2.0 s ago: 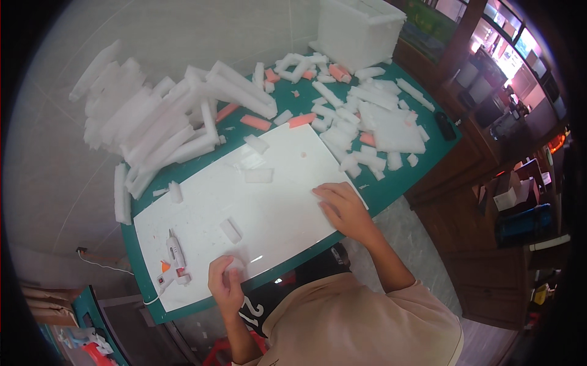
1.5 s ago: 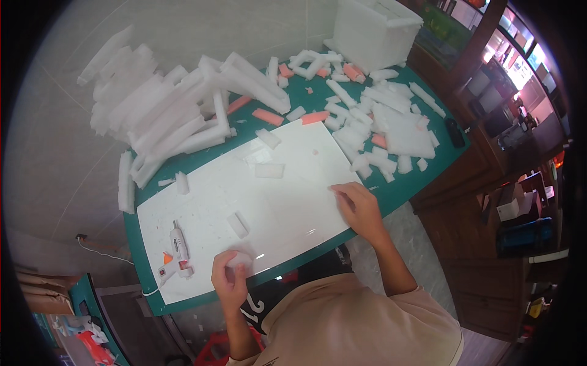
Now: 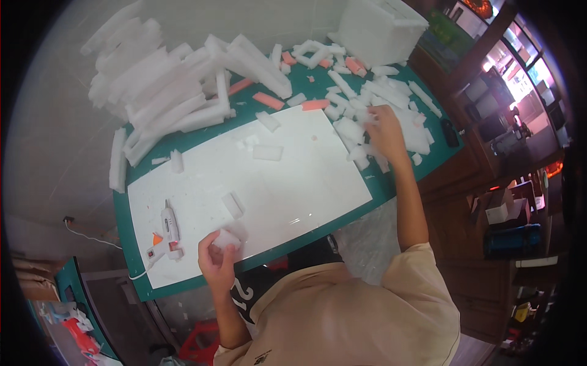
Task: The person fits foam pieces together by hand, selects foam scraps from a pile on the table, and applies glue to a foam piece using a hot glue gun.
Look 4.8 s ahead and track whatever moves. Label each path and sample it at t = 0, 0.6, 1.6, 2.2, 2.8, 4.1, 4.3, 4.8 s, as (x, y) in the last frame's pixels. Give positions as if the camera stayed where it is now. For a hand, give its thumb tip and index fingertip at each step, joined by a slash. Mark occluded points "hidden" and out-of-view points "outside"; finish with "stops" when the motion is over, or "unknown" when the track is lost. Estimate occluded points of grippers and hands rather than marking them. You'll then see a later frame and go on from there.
small white foam block: (227, 242) (252, 240) (256, 237) (255, 236) (253, 236) (226, 231) (224, 228) (220, 228)
left hand: (232, 248)/(216, 233) (262, 255)/(245, 224) (272, 252)/(246, 236) (264, 248)/(250, 224) (262, 246)/(246, 226) (234, 241)/(214, 221) (235, 244)/(219, 221) (223, 246)/(205, 222)
right hand: (371, 124)/(370, 109) (273, 240)/(259, 218) (272, 247)/(260, 227) (272, 244)/(259, 233) (270, 243)/(259, 238) (323, 201)/(318, 195) (323, 201)/(319, 194) (341, 184)/(337, 176)

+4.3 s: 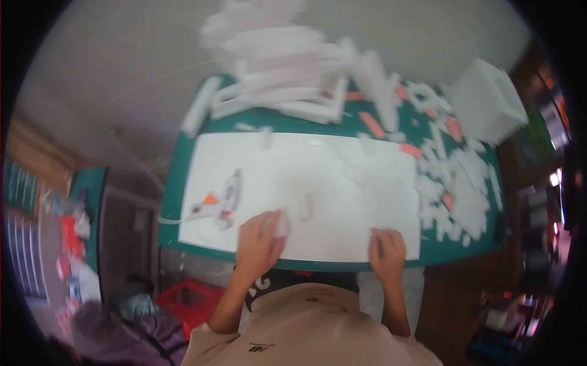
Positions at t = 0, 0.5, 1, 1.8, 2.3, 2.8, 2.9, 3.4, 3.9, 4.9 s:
long white foam bar: (437, 142) (437, 142) (437, 142) (437, 142) (437, 142) (437, 142) (437, 142) (437, 142) (433, 127) (417, 153)
forked white foam strip: (465, 162) (465, 162) (465, 162) (418, 144) (464, 135) (496, 155) (480, 153) (470, 164) (470, 164) hidden
left hand: (280, 241)/(277, 214) (268, 237)/(263, 209) (265, 238)/(260, 209) (267, 236)/(264, 210) (271, 237)/(266, 211) (271, 237)/(267, 211) (271, 237)/(267, 212) (272, 236)/(267, 210) (274, 237)/(268, 211) (277, 238)/(267, 212)
right hand: (376, 238)/(376, 231) (398, 231)/(399, 223) (468, 176)/(471, 166) (420, 157)/(427, 150) (474, 130)/(467, 124) (502, 150)/(492, 144) (492, 151)/(482, 147) (428, 131)/(438, 124) (428, 134)/(434, 134) (422, 169)/(417, 158)

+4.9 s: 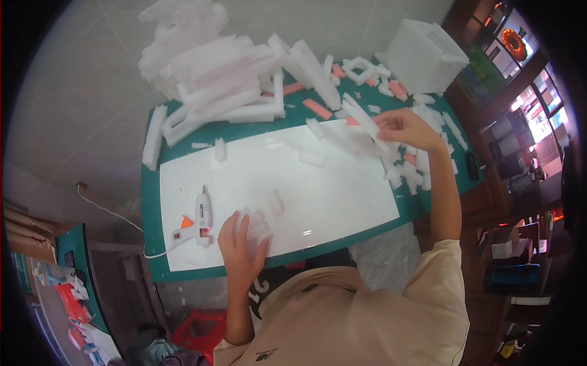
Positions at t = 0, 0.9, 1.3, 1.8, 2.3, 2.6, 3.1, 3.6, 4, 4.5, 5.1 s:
long white foam bar: (365, 121) (269, 244) (274, 240) (271, 249) (278, 231) (285, 230) (268, 237) (275, 238) (276, 240) (277, 239) (282, 242)
white hot glue gun with orange trigger: (203, 215) (203, 215) (203, 215) (203, 215) (207, 217) (209, 218) (244, 253) (249, 253) (251, 255) (247, 257) (251, 259)
left hand: (263, 240)/(246, 217) (287, 230)/(266, 203) (280, 223)/(265, 199) (263, 245)/(243, 211) (189, 242)/(191, 220) (192, 248)/(194, 226) (214, 271)/(224, 251) (219, 272)/(230, 253) (220, 268)/(232, 254) (216, 272)/(230, 255) (222, 268)/(234, 257)
right hand: (380, 137)/(373, 129) (310, 236)/(299, 225) (306, 222)/(292, 228) (302, 239)/(293, 235) (307, 226)/(303, 214) (311, 228)/(304, 219) (298, 233)/(291, 231) (301, 236)/(292, 231) (300, 238)/(291, 232) (300, 238)/(293, 232) (302, 241)/(296, 233)

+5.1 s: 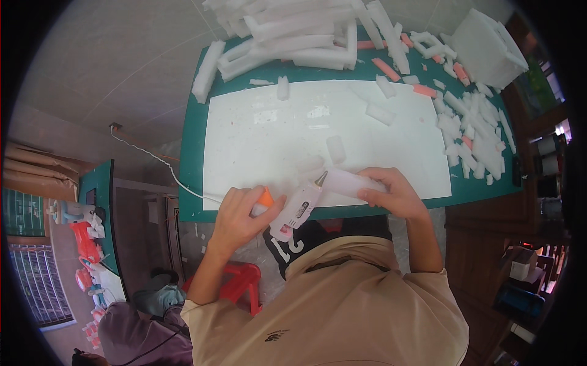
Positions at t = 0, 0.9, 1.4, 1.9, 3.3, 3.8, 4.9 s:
long white foam bar: (353, 184) (357, 198) (363, 199) (363, 200) (367, 194) (361, 192) (361, 190)
white hot glue gun with orange trigger: (298, 207) (305, 227) (307, 227) (311, 230) (315, 226) stops
left hand: (264, 211)/(282, 199) (269, 219)/(290, 214) (272, 223)/(292, 214) (278, 227)/(300, 217) stops
right hand: (360, 194)/(353, 185) (366, 208)/(359, 192) (372, 210)/(360, 195) (370, 209)/(360, 196) (376, 203)/(363, 195) (370, 202)/(358, 190) (369, 202)/(359, 191)

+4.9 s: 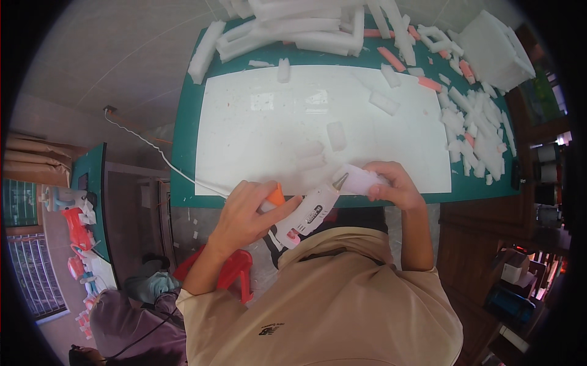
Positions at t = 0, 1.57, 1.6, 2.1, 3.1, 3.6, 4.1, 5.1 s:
long white foam bar: (361, 180) (360, 177) (360, 177) (360, 178) (364, 176) (366, 175) (374, 171) (384, 145)
white hot glue gun with orange trigger: (310, 211) (305, 205) (305, 205) (307, 204) (310, 205) (301, 205) (300, 201) (309, 186)
left hand: (271, 215)/(297, 200) (268, 206)/(292, 192) (268, 207)/(292, 192) (265, 207)/(291, 192) (269, 208)/(297, 192) (261, 208)/(288, 192) (259, 210)/(285, 190) (268, 201)/(294, 180)

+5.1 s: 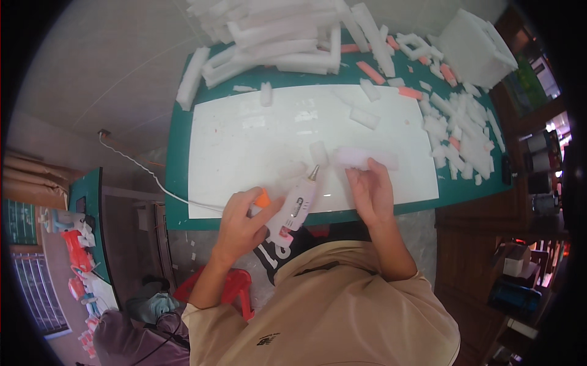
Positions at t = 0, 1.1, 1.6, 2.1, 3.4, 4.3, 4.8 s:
white hot glue gun with orange trigger: (295, 205) (303, 194) stops
left hand: (257, 221)/(280, 200) (267, 214)/(286, 192) stops
right hand: (369, 161)/(359, 149) (358, 162)/(359, 148) stops

